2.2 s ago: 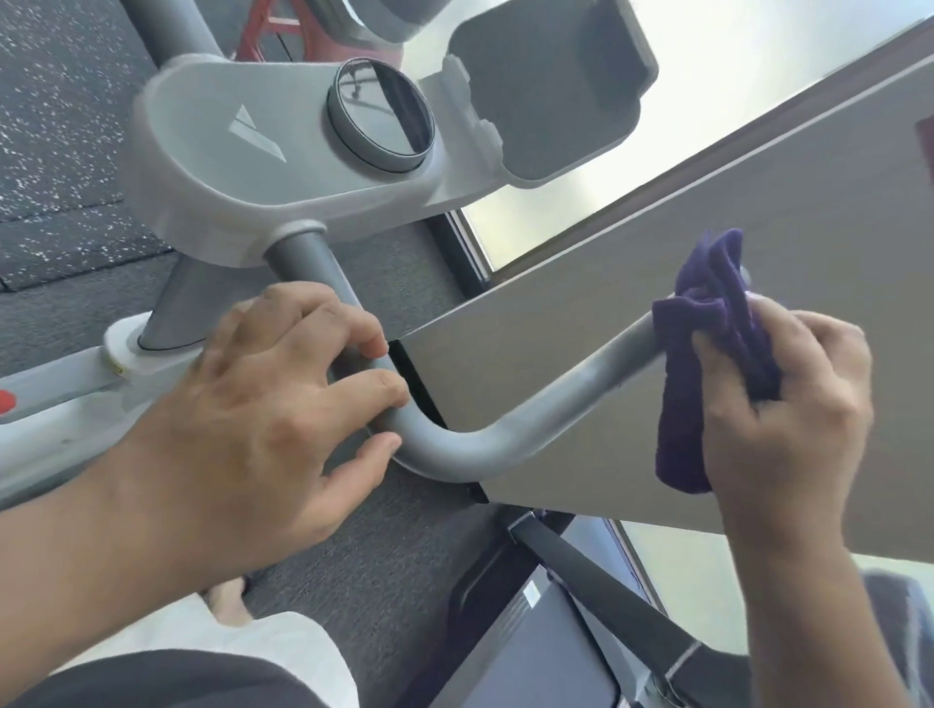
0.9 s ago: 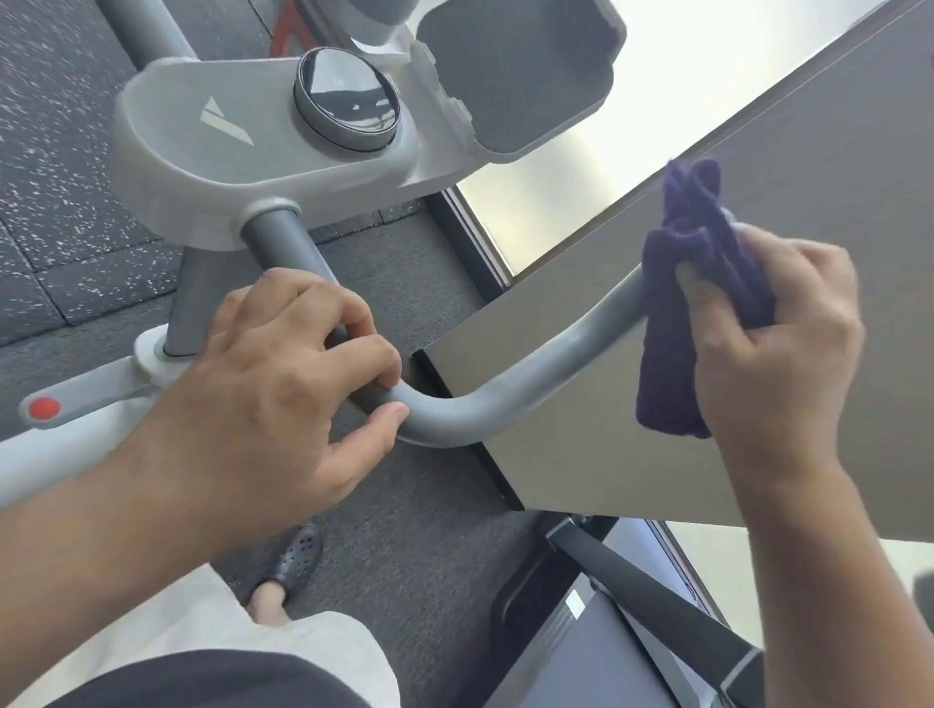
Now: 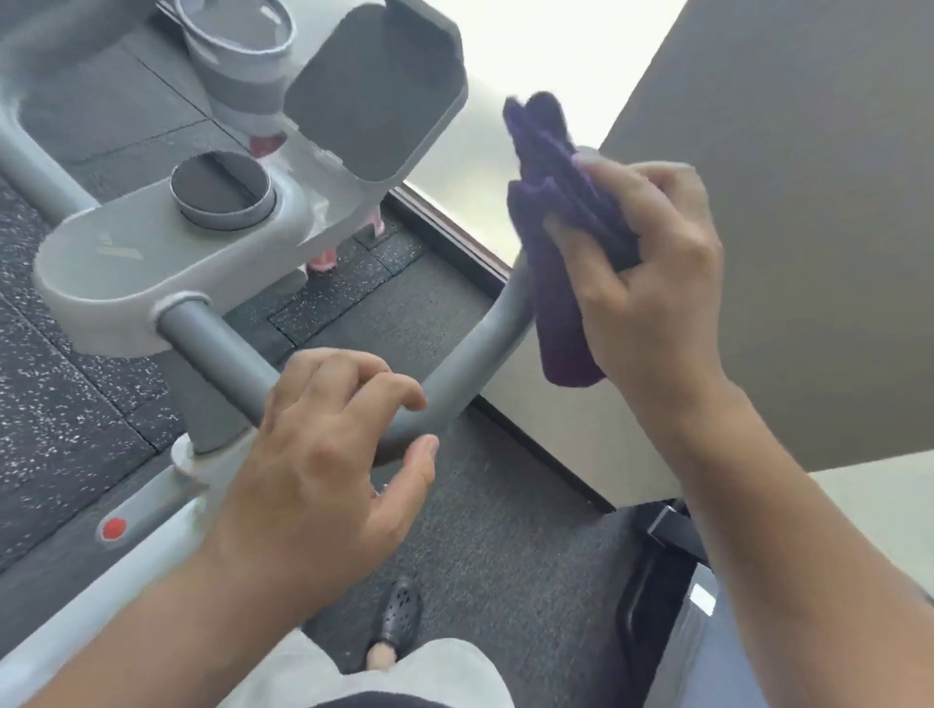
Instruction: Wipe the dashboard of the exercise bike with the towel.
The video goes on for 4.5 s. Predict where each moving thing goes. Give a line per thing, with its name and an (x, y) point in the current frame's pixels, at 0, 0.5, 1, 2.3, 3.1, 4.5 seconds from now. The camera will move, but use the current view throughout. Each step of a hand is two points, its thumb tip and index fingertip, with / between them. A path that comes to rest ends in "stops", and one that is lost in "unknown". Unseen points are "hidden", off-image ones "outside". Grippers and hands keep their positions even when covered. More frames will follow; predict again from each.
purple towel: (562, 241) (575, 275) (583, 277) hidden hidden (476, 324)
left hand: (423, 438)/(410, 408) (444, 424)/(428, 415) (442, 421)/(425, 415) unknown
right hand: (568, 211)/(578, 165) (589, 255)/(605, 223) (594, 254)/(607, 225) unknown

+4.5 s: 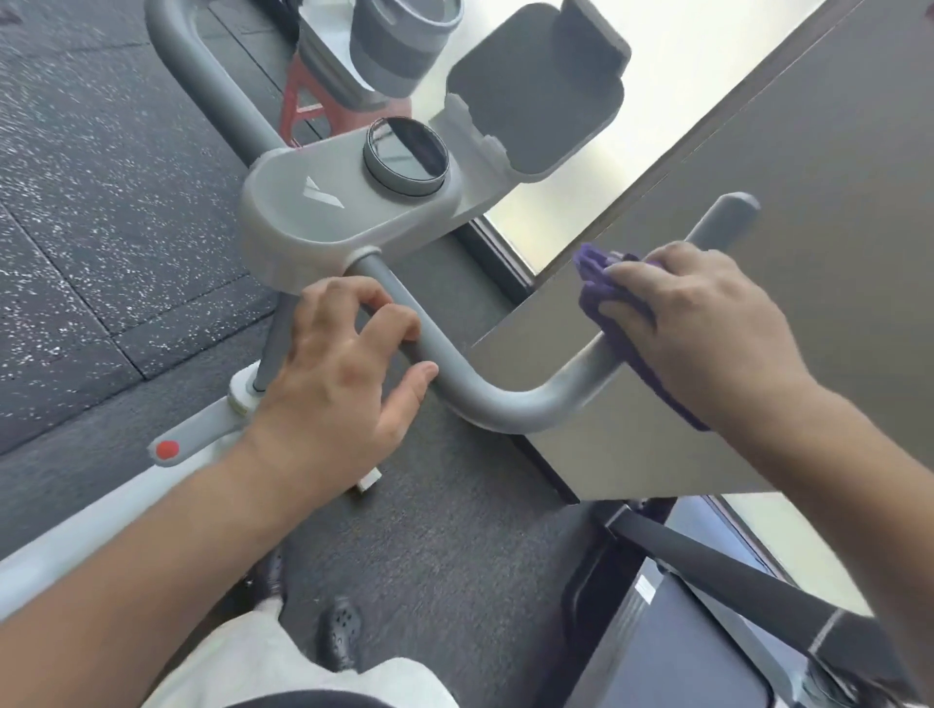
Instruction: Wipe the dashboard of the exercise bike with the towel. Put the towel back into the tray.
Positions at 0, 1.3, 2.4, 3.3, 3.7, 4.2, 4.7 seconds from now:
purple towel: (625, 324) outside hidden hidden hidden outside outside
left hand: (425, 364)/(402, 339) outside unknown
right hand: (607, 296)/(615, 287) outside unknown

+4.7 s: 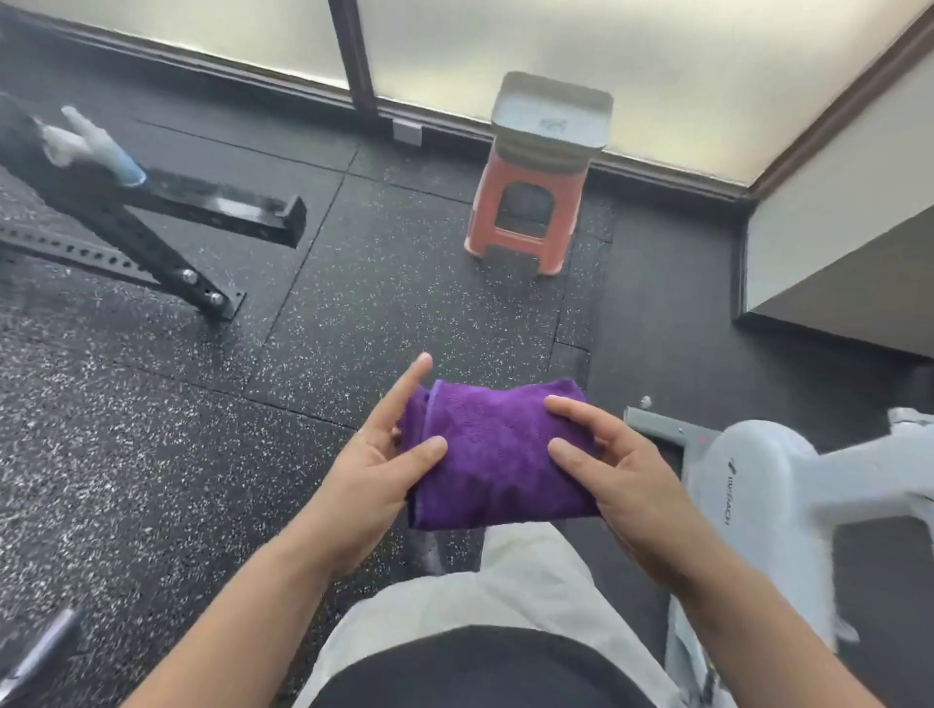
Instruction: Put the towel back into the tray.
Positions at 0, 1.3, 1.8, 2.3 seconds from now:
purple towel: (499, 454) (536, 16) (544, 73) (540, 93)
left hand: (446, 447)/(433, 364) (511, 27)/outside (529, 77)/(531, 51) (523, 93)/(522, 79)
right hand: (547, 447)/(542, 408) (553, 32)/(566, 2) (555, 84)/(565, 68) (548, 110)/(556, 97)

